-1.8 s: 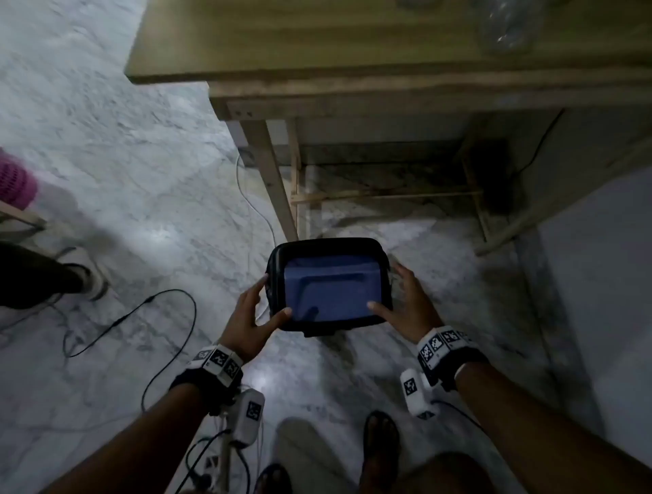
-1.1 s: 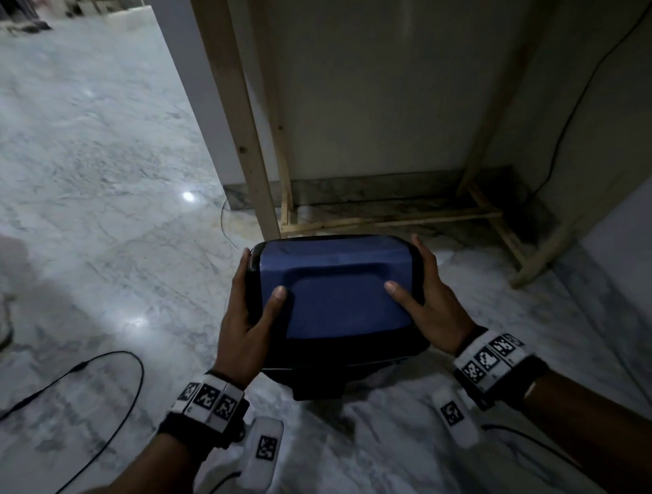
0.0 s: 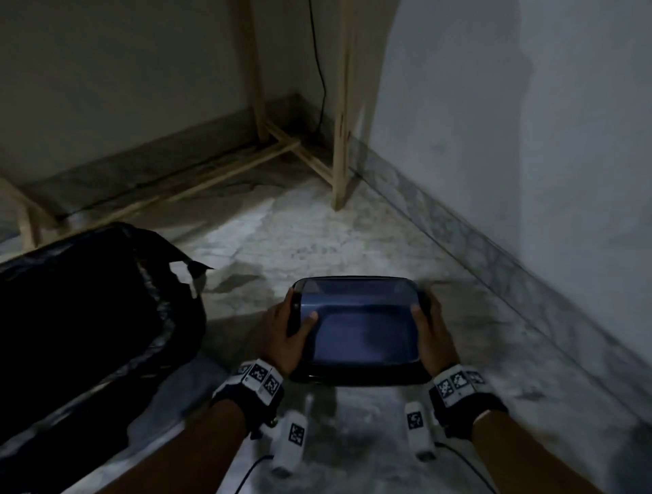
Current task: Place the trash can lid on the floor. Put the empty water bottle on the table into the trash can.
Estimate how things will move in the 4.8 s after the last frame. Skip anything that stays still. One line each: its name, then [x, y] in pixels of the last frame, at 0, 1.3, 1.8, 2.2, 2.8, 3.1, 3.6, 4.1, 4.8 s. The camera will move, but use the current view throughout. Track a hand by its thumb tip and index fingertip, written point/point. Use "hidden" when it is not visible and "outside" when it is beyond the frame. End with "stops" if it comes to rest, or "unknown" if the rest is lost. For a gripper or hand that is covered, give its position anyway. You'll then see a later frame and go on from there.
blue and black trash can lid: [361, 328] [320, 300] stops
clear bottle with dark blue cap: hidden outside outside outside hidden hidden outside [30, 382] hidden
clear bottle with light blue cap: outside outside outside outside outside hidden [55, 301] [116, 330] hidden
right hand: [415, 299]/[423, 284] outside unknown

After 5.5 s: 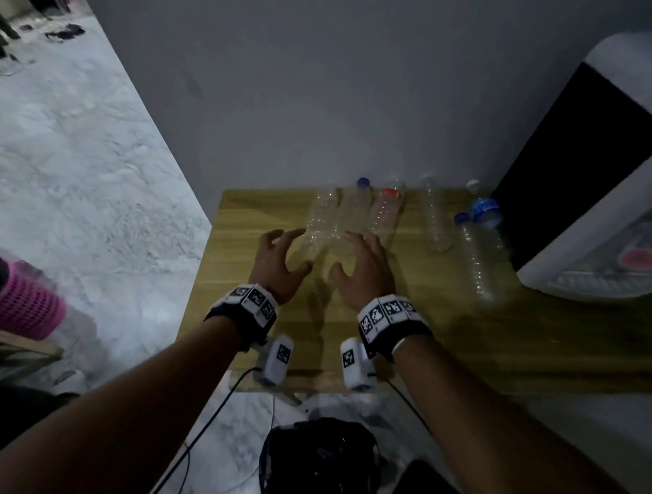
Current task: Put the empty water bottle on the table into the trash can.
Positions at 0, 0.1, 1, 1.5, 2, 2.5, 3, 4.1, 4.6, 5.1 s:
crinkled clear bottle with white cap: [321, 219] [321, 219] [289, 284] outside outside outside hidden hidden hidden hidden
clear bottle with dark blue cap: [352, 214] [352, 214] [354, 271] outside outside outside hidden hidden hidden hidden
clear bottle with red label: [386, 211] [386, 211] [386, 211] [386, 211] [386, 211] [386, 211] [386, 211] [386, 211] [397, 226] [300, 457]
ribbed clear bottle with dark blue cap: [476, 260] [476, 260] [476, 260] [476, 260] [476, 260] [476, 260] [476, 260] [476, 260] [487, 272] [413, 465]
left hand: [310, 265]/[303, 234] [320, 259]/[313, 221] [278, 321]/[271, 282] outside outside outside outside [423, 252]/[417, 217] [403, 263]/[402, 229] outside/[280, 473]
right hand: [336, 264]/[344, 234] [332, 249]/[340, 217] [341, 308]/[350, 269] outside outside outside/[331, 490] outside/[381, 493] [464, 298]/[471, 256] [479, 316]/[497, 268] outside/[431, 492]

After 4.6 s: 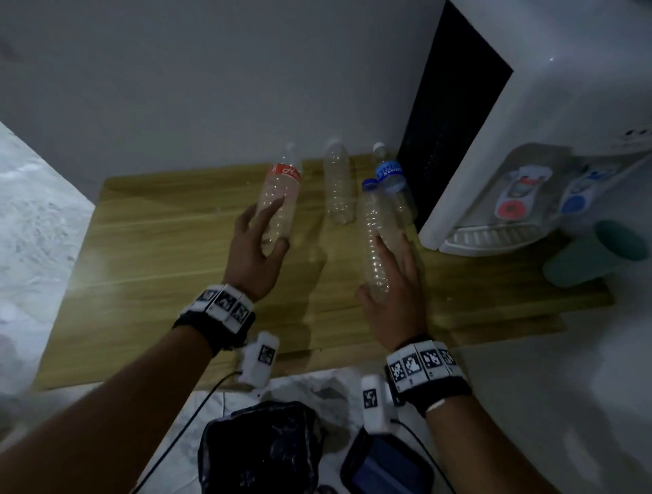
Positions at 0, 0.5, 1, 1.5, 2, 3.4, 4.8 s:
clear bottle with red label: [279, 201] [147, 473] outside [208, 491] hidden hidden hidden
ribbed clear bottle with dark blue cap: [380, 239] [294, 447] [268, 485] [251, 443] stops
clear bottle with white cap: [339, 181] [339, 181] [339, 181] [339, 181] [339, 181] [323, 199] [213, 482]
clear bottle with blue label: [392, 181] [392, 181] [392, 181] [392, 181] [392, 181] [375, 188] [274, 454]
left hand: [284, 240]/[281, 203] outside outside outside/[204, 476] [192, 488]/[197, 454] [335, 232]/[330, 205] [218, 490]/[216, 476]
right hand: [365, 287]/[377, 235] outside/[279, 488] outside/[260, 486] [246, 468]/[260, 440] [269, 464]/[271, 429] [371, 221]/[368, 198] [270, 469]/[277, 448]

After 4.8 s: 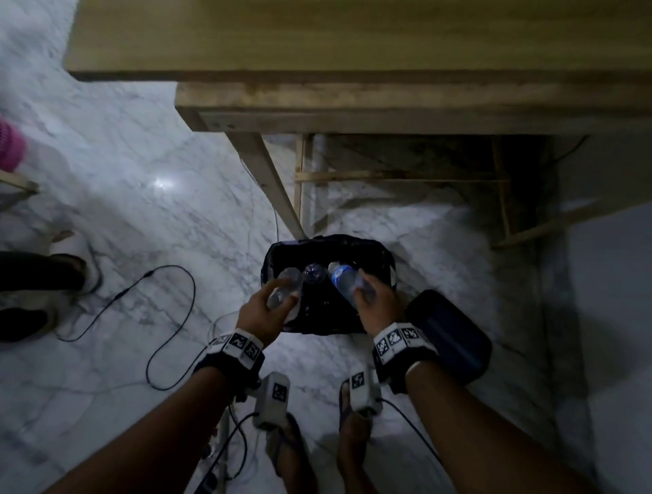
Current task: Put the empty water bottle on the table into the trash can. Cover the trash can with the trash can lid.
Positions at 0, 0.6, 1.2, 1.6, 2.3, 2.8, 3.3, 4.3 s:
blue and black trash can lid: [450, 334] [450, 334] [450, 334] [440, 339] [460, 331] [482, 298] [333, 273] [330, 268]
left hand: [298, 293]/[293, 283] [311, 315]/[290, 289] [392, 391]/[391, 367] [430, 342]/[427, 317] [451, 332]/[448, 309] [446, 330]/[428, 282] [292, 304]/[267, 276] [291, 287]/[269, 262]
right hand: [354, 287]/[359, 272] [390, 313]/[397, 292] [472, 408]/[488, 393] [476, 375]/[499, 370] [498, 372]/[527, 370] [553, 378]/[610, 360] [368, 302]/[400, 273] [358, 284]/[382, 264]

